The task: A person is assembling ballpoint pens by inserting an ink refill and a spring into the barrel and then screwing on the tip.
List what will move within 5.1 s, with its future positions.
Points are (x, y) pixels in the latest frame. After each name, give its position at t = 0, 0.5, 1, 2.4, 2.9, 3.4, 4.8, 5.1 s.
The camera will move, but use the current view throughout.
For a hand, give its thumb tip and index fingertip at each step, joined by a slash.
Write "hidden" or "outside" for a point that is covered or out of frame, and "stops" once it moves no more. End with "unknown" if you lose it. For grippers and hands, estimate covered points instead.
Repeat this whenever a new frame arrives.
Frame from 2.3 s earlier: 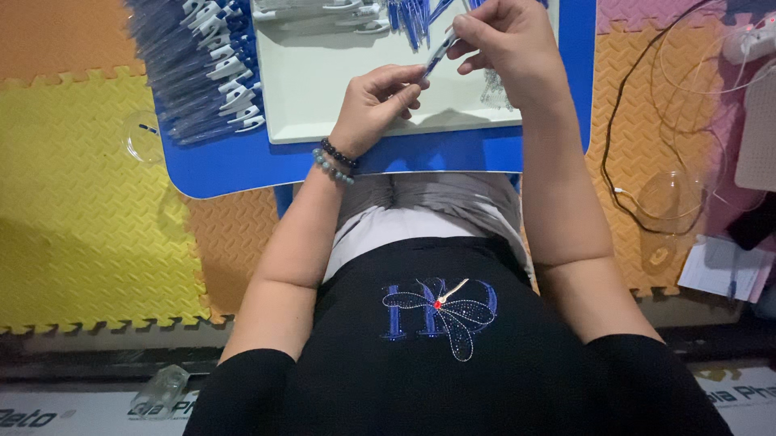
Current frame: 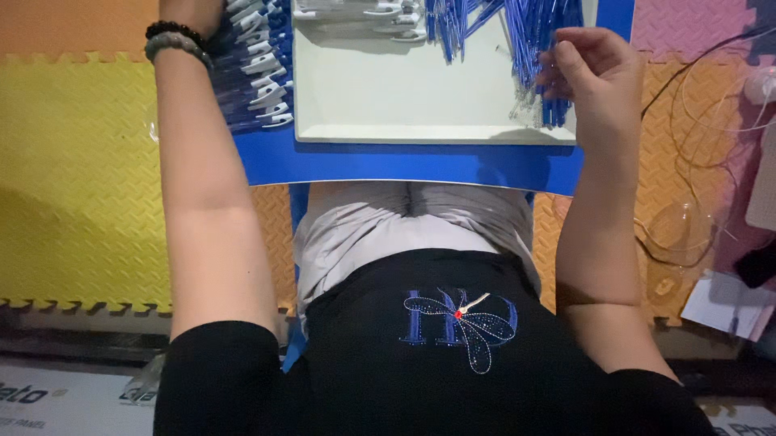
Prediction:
clear pen barrel with white clip: hidden hidden hidden (440, 26) (449, 38) (449, 44) (465, 45) (468, 55)
right hand: (561, 41)/(556, 35) (573, 43)/(568, 37) (556, 61)/(557, 63) (477, 69)/(480, 61) (452, 80)/(458, 79) (455, 81)/(460, 80) (517, 34)/(520, 38) (511, 23)/(521, 26)

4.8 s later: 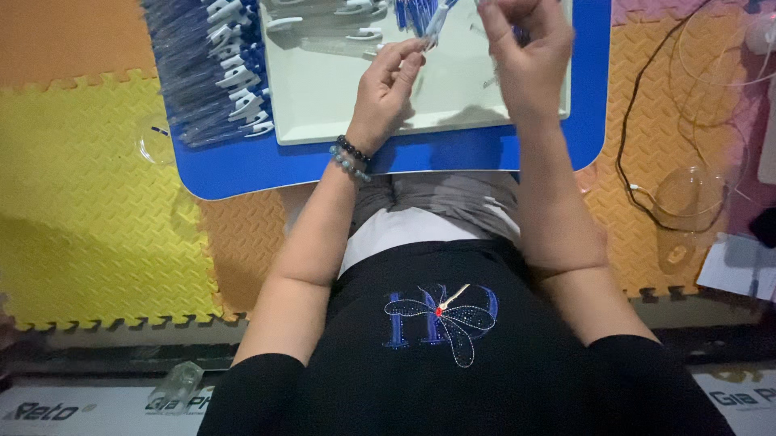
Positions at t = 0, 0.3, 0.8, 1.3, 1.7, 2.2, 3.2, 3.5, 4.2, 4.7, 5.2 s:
clear pen barrel with white clip: (435, 27) (440, 37) (433, 38) (373, 14) (403, 19) (414, 24) (431, 39) (428, 38) (423, 33) (422, 31) (434, 38)
thin blue ink refill: hidden hidden hidden hidden hidden hidden (439, 16) (439, 2) (450, 21) (455, 10) outside
left hand: (417, 59)/(430, 46) (421, 65)/(430, 50) (412, 64)/(423, 47) (366, 51)/(379, 28) (403, 59)/(396, 37) (414, 65)/(406, 38) (425, 76)/(425, 50) (424, 76)/(422, 49) (421, 72)/(417, 44) (420, 70)/(415, 42) (424, 77)/(424, 47)
right hand: (485, 9)/(488, 13) outside (457, 17)/(452, 15) (418, 75)/(417, 78) (500, 10)/(505, 13) (489, 5)/(493, 14) outside/(470, 12) (443, 4)/outside (453, 8)/outside (474, 25)/outside outside

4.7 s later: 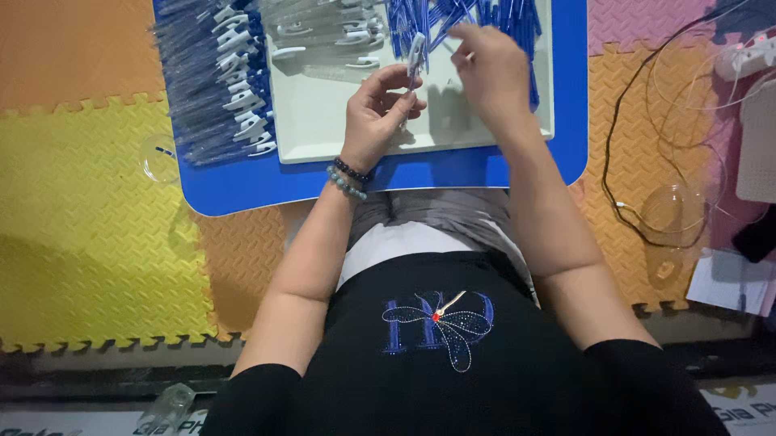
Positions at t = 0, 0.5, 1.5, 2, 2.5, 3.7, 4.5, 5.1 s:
clear pen barrel with white clip: (415, 59) (425, 65) (415, 57) (417, 58) (418, 61) (434, 77) stops
blue screw-on pen tip section: hidden hidden hidden hidden (521, 60) (457, 41) (454, 47) (454, 40)
left hand: (413, 94)/(408, 69) (417, 100)/(417, 74) (411, 95)/(407, 68) (412, 93)/(409, 69) (412, 95)/(410, 70) (422, 106)/(424, 83) stops
right hand: (462, 54)/(451, 31) outside (495, 21)/(495, 18) (519, 70)/(527, 61) (518, 67)/(523, 42) (466, 20)/(470, 11) (455, 33)/(459, 21) (455, 38)/(454, 25)

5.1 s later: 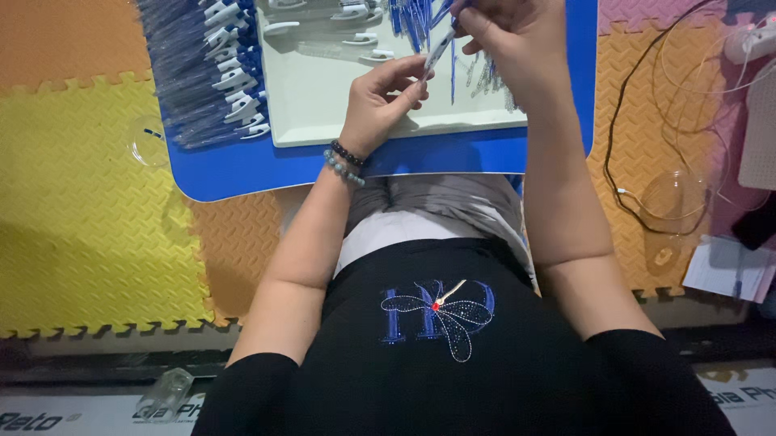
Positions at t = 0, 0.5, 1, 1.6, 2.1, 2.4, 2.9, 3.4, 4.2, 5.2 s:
clear pen barrel with white clip: (360, 53) (360, 53) (360, 53) (360, 53) (360, 53) (360, 53) (360, 53) (360, 53) (360, 53) (388, 38)
left hand: (423, 84)/(427, 59) (422, 84)/(425, 60) (422, 84)/(425, 57) (419, 81)/(423, 54) (420, 82)/(425, 57) (423, 82)/(427, 60) (423, 83)/(428, 58) (410, 77)/(412, 52) (198, 117)/(205, 85) (379, 45)/(386, 24)
right hand: (459, 10)/outside outside (466, 4)/outside (453, 18)/(448, 18) (453, 19)/(452, 32) (455, 20)/(457, 34) (457, 18)/(454, 27) (473, 10)/(462, 0) (487, 37)/(481, 38) (488, 58)/(482, 54)

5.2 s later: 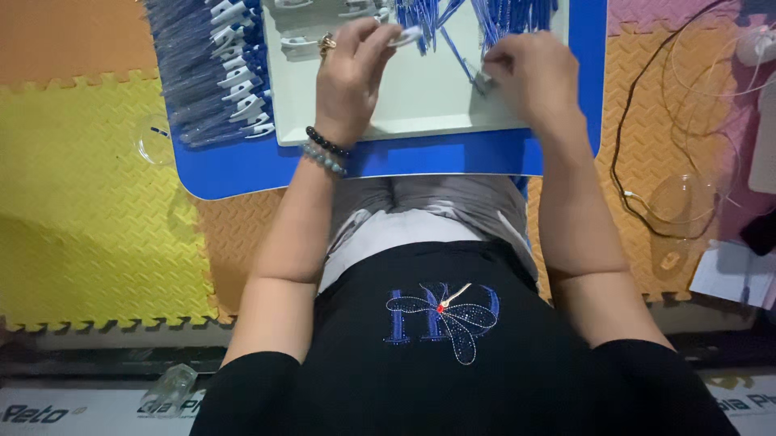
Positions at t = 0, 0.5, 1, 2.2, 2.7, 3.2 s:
clear pen barrel with white clip: (395, 40) (404, 23) (434, 49) (430, 40) (432, 44) (438, 54)
thin blue ink refill: (457, 55) (457, 55) (457, 55) (460, 33) (465, 26) (472, 13)
left hand: (386, 46)/(393, 26) (405, 57)/(403, 26) (421, 75)/(428, 51) (417, 71)/(422, 45) (418, 73)/(425, 47) (423, 78)/(430, 56)
right hand: (496, 60)/(489, 56) (483, 50)/(486, 55) (457, 12)/(460, 0) (474, 47)/(465, 6) outside outside

